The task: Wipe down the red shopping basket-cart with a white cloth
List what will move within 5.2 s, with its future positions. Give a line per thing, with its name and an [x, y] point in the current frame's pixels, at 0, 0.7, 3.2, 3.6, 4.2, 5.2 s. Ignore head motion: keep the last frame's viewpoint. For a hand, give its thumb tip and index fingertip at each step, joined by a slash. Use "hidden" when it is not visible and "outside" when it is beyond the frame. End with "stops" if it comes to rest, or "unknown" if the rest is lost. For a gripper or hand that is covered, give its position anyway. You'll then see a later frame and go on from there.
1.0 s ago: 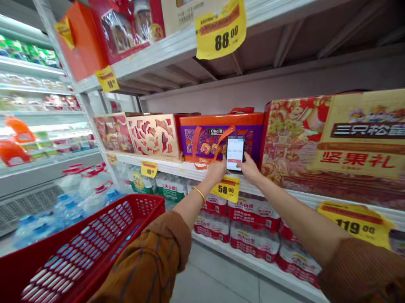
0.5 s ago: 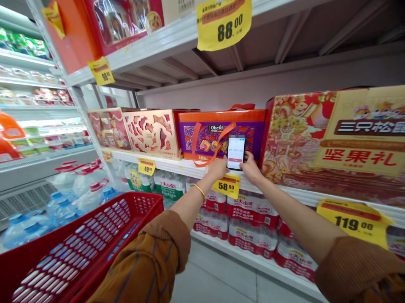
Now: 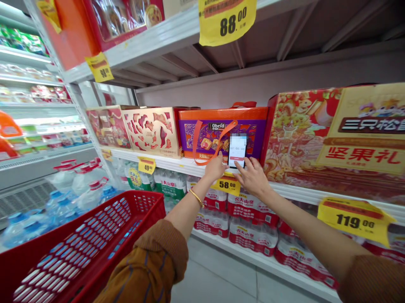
left hand: [228, 166]/[221, 151] [182, 216]/[191, 209] unknown
right hand: [236, 174]/[235, 162] [213, 217]/[208, 195] unknown

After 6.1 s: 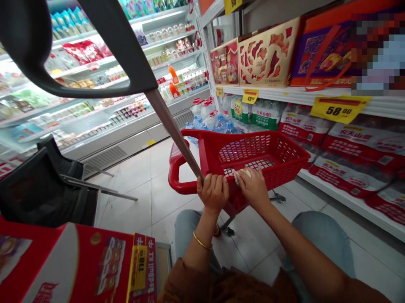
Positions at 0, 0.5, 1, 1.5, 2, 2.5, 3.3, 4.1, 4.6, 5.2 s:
red shopping basket-cart: [240, 164] [234, 165] [236, 162] [237, 158] [237, 159] [237, 158] [237, 160] [234, 162] [231, 161] [228, 161]
white cloth: [239, 176] [229, 177] [228, 176] [244, 171] [228, 175] [245, 170] [237, 171] [250, 171] [245, 174] [251, 174]
left hand: [224, 178]/[224, 177] [218, 178]/[218, 179] [221, 177]/[220, 176] [222, 174]/[222, 172] [223, 174]/[222, 171] [226, 175]/[222, 170] [226, 174]/[221, 170] [218, 174]/[214, 171] [240, 176]/[239, 167] [243, 176]/[241, 175]
right hand: [237, 176]/[234, 173] [227, 179]/[227, 174] [230, 179]/[227, 171] [246, 174]/[243, 167] [231, 177]/[224, 168] [246, 173]/[241, 166] [238, 173]/[233, 168] [253, 173]/[246, 168] [246, 177]/[243, 169] [252, 178]/[249, 173]

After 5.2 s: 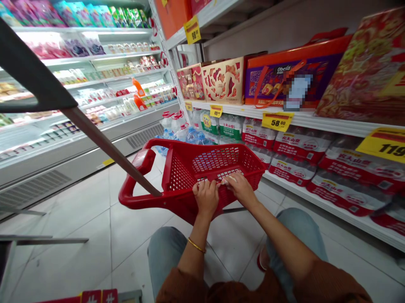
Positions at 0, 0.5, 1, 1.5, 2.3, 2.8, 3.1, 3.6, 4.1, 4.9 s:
white cloth: [225, 180] [230, 180] [221, 183] [234, 182] [223, 185] [234, 185] [242, 185] [229, 186] [240, 186] [243, 189]
left hand: [218, 183]/[216, 183] [218, 184]/[215, 183] [215, 184]/[213, 184] [215, 185]/[214, 185] [220, 186]/[223, 183] [227, 185]/[224, 185] [226, 185]/[224, 185] [226, 185]/[225, 184] [226, 185]/[223, 185] [222, 185]/[221, 184]
right hand: [227, 184]/[223, 180] [232, 182]/[227, 176] [224, 186]/[218, 180] [238, 186]/[230, 179] [225, 188]/[220, 182] [237, 189]/[232, 181] [246, 189]/[241, 181] [231, 189]/[225, 181] [243, 189]/[237, 182] [247, 191]/[241, 185]

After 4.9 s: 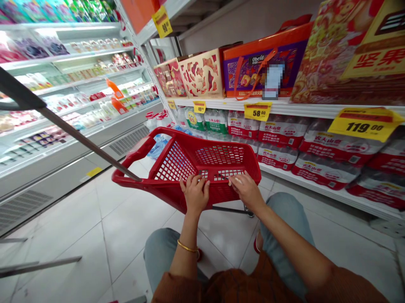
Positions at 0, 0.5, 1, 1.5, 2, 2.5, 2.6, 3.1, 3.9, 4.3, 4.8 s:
white cloth: [230, 182] [226, 183] [239, 183] [223, 185] [232, 188] [241, 189] [240, 189] [237, 194] [248, 195] [243, 195] [247, 190]
left hand: [209, 181]/[209, 180] [223, 182]/[225, 181] [227, 182]/[223, 182] [221, 183]/[220, 183] [221, 184]/[217, 185] [218, 184]/[216, 184] [221, 186]/[221, 180] [233, 191]/[233, 192] [234, 190]/[233, 192] [233, 190]/[232, 192] [230, 190]/[230, 192]
right hand: [234, 183]/[228, 178] [231, 185]/[223, 178] [240, 187]/[236, 180] [228, 187]/[222, 180] [235, 190]/[228, 183] [245, 192]/[237, 183] [243, 192]/[237, 184] [240, 199]/[233, 190] [248, 191]/[239, 187] [242, 195]/[234, 190] [245, 190]/[238, 188]

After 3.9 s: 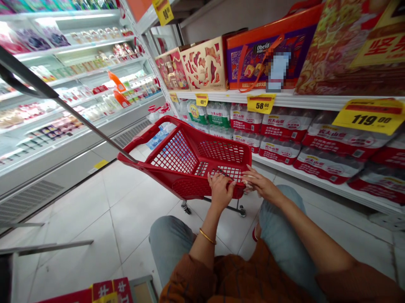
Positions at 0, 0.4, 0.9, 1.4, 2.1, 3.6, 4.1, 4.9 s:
white cloth: [247, 186] [243, 186] [247, 182] [240, 186] [229, 192] [231, 189] [241, 180] [234, 185]
left hand: [234, 182]/[233, 183] [233, 182]/[232, 183] [230, 182]/[230, 183] [223, 186]/[222, 188] [224, 193]/[228, 188] [224, 194]/[227, 196] stops
right hand: [248, 183]/[239, 178] [242, 186]/[235, 181] [245, 181]/[238, 180] [238, 187]/[233, 184] [229, 194]/[225, 190] [231, 191]/[226, 188] [240, 179]/[234, 176] [234, 187]/[228, 185]

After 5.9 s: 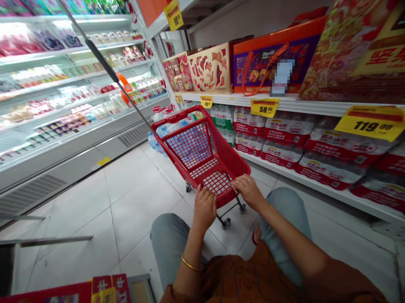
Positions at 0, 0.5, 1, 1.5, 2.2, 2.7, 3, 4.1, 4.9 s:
red shopping basket-cart: [202, 157] [205, 155] [206, 154] [205, 155] [204, 156] [203, 156] [203, 157] [200, 161] [194, 162]
white cloth: [234, 187] [229, 192] [241, 184] [227, 195] [240, 186] [227, 194] [234, 190] [234, 192] [219, 202]
left hand: [215, 197]/[219, 196] [225, 193]/[226, 194] [225, 192]/[225, 193] [222, 195]/[223, 196] [223, 195]/[222, 195] [220, 197]/[221, 197] [220, 197]/[220, 198] [208, 204]/[209, 205] [214, 202]/[216, 196]
right hand: [234, 187]/[230, 184] [231, 192]/[225, 188] [242, 185]/[236, 180] [230, 196]/[222, 191] [243, 187]/[234, 183] [232, 196]/[223, 192] [239, 192]/[229, 189] [238, 194]/[228, 192] [221, 203]/[213, 199]

